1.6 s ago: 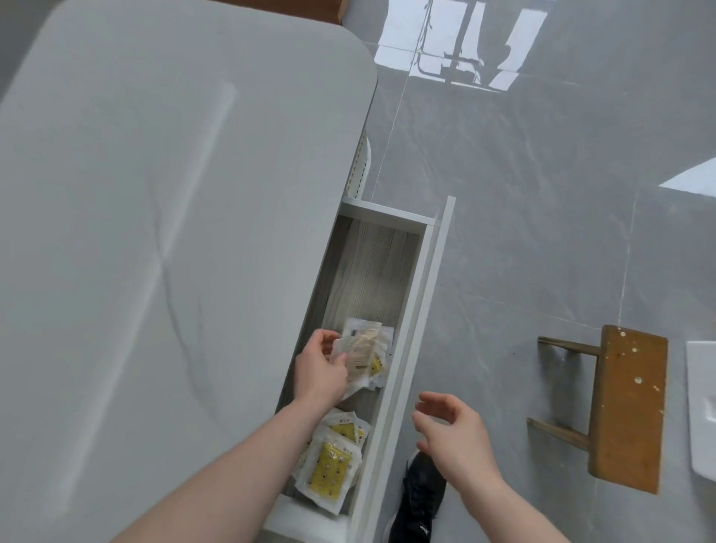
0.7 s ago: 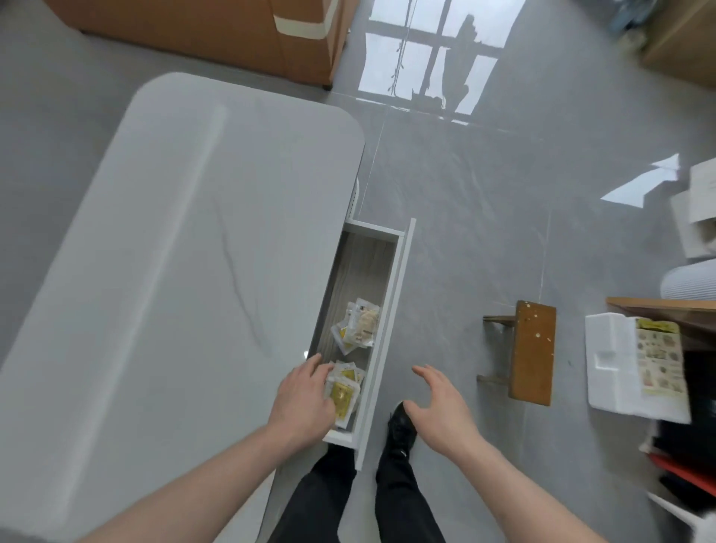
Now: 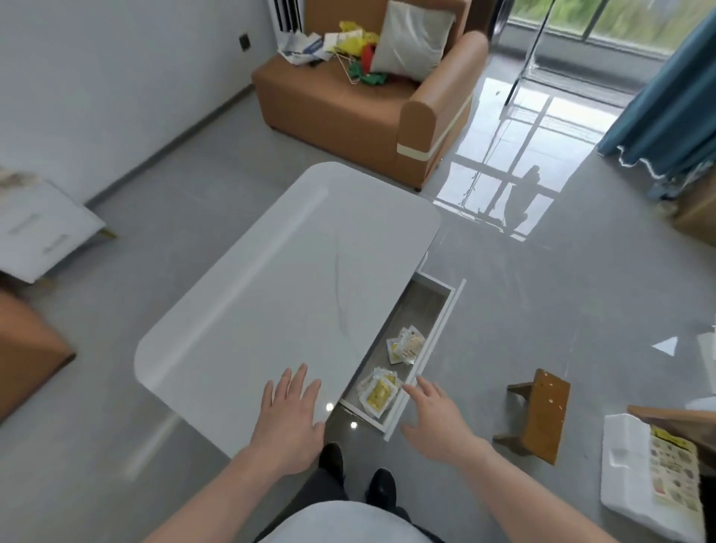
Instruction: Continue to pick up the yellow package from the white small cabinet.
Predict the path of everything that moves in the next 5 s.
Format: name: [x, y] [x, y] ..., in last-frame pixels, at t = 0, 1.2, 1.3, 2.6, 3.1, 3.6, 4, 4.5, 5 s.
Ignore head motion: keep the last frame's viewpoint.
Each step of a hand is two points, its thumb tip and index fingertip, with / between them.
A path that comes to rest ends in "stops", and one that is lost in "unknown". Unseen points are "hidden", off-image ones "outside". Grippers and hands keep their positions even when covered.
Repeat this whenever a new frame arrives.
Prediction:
left hand: [319, 413]/[314, 372] outside outside outside outside outside outside outside outside
right hand: [401, 420]/[404, 377] outside outside outside outside outside outside outside outside

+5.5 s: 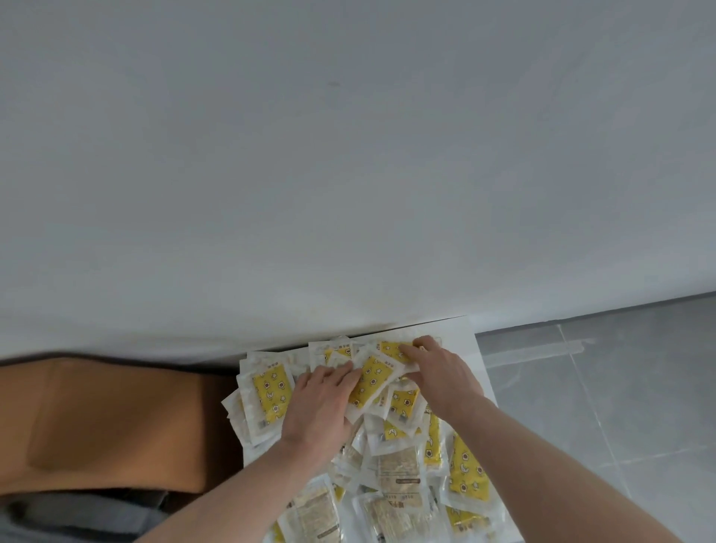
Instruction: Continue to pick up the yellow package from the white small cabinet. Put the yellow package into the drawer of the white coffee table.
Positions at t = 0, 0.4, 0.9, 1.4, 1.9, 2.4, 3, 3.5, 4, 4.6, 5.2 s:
yellow and beige snack packets: [370, 380] [344, 382] [323, 386] [309, 424] outside hidden hidden hidden hidden hidden hidden
yellow patterned snack packets: [397, 354] [415, 384] [420, 376] [463, 416] outside hidden hidden hidden hidden hidden hidden
left hand: [351, 408]/[361, 367] [309, 434]/[334, 378] [304, 419]/[318, 378] [275, 438]/[287, 424] outside unknown
right hand: [406, 366]/[400, 341] [429, 365]/[423, 358] [447, 382]/[436, 375] [481, 446]/[477, 452] outside unknown

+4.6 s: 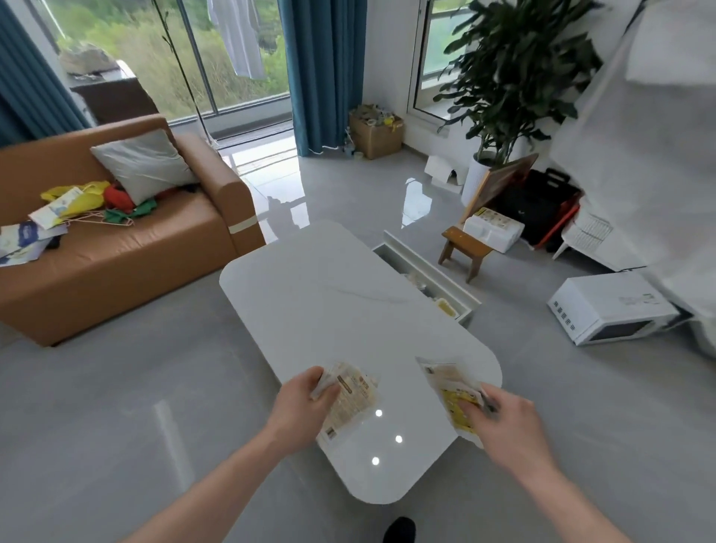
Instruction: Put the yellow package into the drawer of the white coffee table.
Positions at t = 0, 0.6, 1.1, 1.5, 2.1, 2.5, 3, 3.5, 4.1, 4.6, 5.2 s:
yellow and beige snack packets: [347, 400] [507, 316] [528, 296] [516, 244] [494, 222] [469, 213] [422, 238] [398, 259] [388, 255] [382, 257] [382, 257]
yellow patterned snack packets: [456, 402] [580, 320] [594, 269] [576, 226] [524, 199] [484, 196] [440, 217] [422, 238] [420, 235] [413, 239] [397, 252]
left hand: [335, 385]/[326, 399] [494, 303]/[489, 313] [521, 287]/[524, 299] [508, 240]/[513, 243] [486, 217]/[491, 215] [462, 210]/[465, 208] [411, 235]/[418, 235] [393, 254]/[395, 254] [389, 253]/[379, 249] [404, 236]/[407, 236] [390, 251]/[393, 252]
right hand: [462, 404]/[460, 405] [590, 320]/[593, 318] [604, 264]/[609, 267] [586, 219]/[588, 221] [528, 191]/[528, 191] [486, 187]/[483, 189] [439, 211]/[439, 210] [424, 234]/[422, 234] [420, 230]/[419, 230] [412, 230]/[411, 230] [411, 236]/[408, 236]

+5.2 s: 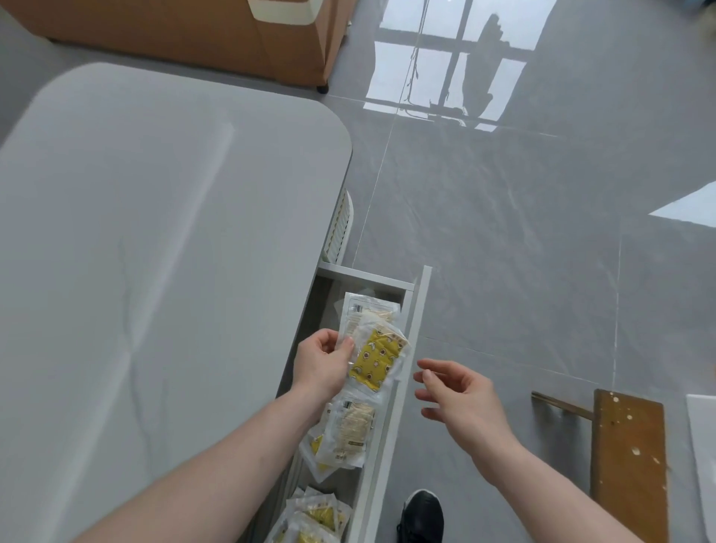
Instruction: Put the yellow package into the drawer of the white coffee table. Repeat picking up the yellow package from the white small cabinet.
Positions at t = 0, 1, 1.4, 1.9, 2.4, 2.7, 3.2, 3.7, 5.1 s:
yellow patterned snack packets: [375, 349] [374, 328] [374, 328] [374, 328] [374, 328] [374, 328] [374, 328] hidden hidden
left hand: [348, 336]/[350, 345] [340, 407]/[346, 359] outside unknown
right hand: [428, 372]/[419, 364] [425, 467]/[431, 413] outside unknown

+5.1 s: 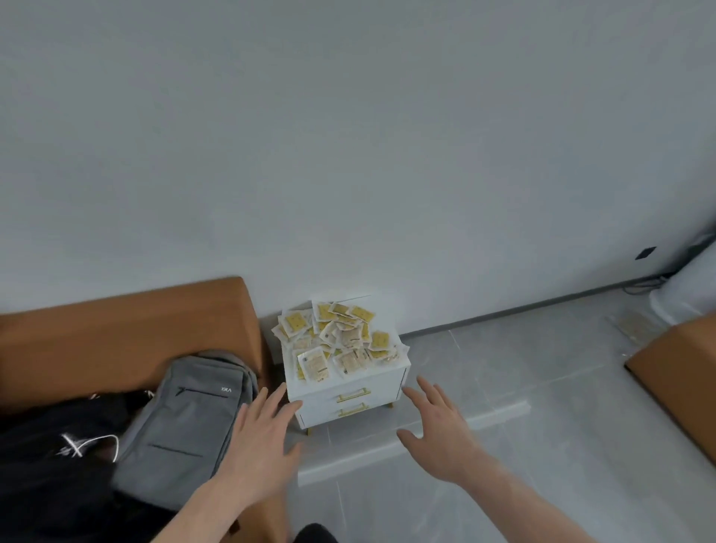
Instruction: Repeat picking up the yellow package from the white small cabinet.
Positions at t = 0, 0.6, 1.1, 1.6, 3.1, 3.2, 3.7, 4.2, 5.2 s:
yellow packets with beige label backs: [326, 313] [326, 313] [326, 313] [326, 313] [346, 321] [349, 324] [350, 330] [354, 314] [350, 288]
long bunch of yellow and beige packets: [361, 313] [361, 313] [361, 313] [361, 313] [383, 315] [384, 321] [377, 330] [377, 330] [393, 317]
left hand: [298, 433]/[299, 390] [299, 320]/[305, 302] [313, 311]/[321, 297] [319, 323]/[325, 302] [343, 302]/[340, 309] [346, 305]/[343, 312] [349, 314]/[342, 317] [353, 302]/[354, 304] [349, 276]/[338, 277]
right hand: [399, 425]/[406, 380] [370, 321]/[379, 302] [348, 308]/[355, 296] [337, 321]/[344, 304] [382, 307]/[379, 305] [384, 315]/[381, 311] [382, 325]/[377, 323] [382, 323]/[376, 321] [397, 306]/[392, 300]

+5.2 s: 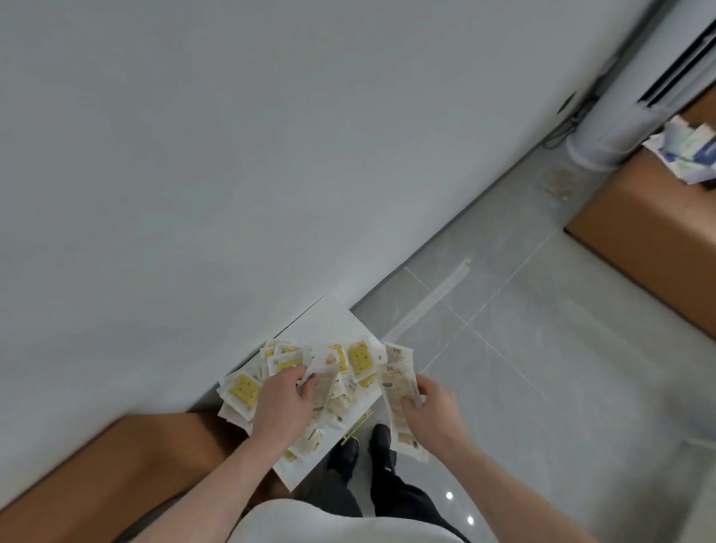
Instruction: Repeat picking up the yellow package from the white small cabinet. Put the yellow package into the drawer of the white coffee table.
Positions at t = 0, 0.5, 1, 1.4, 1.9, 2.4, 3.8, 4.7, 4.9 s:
yellow packets with beige label backs: [321, 378] [382, 409] outside outside outside outside hidden hidden outside
long bunch of yellow and beige packets: [402, 397] [442, 469] outside outside outside outside hidden hidden hidden
left hand: [314, 375]/[303, 397] [367, 409]/[347, 427] [542, 522]/outside outside outside outside unknown
right hand: [410, 398]/[396, 385] [451, 470]/[441, 456] outside outside outside outside unknown

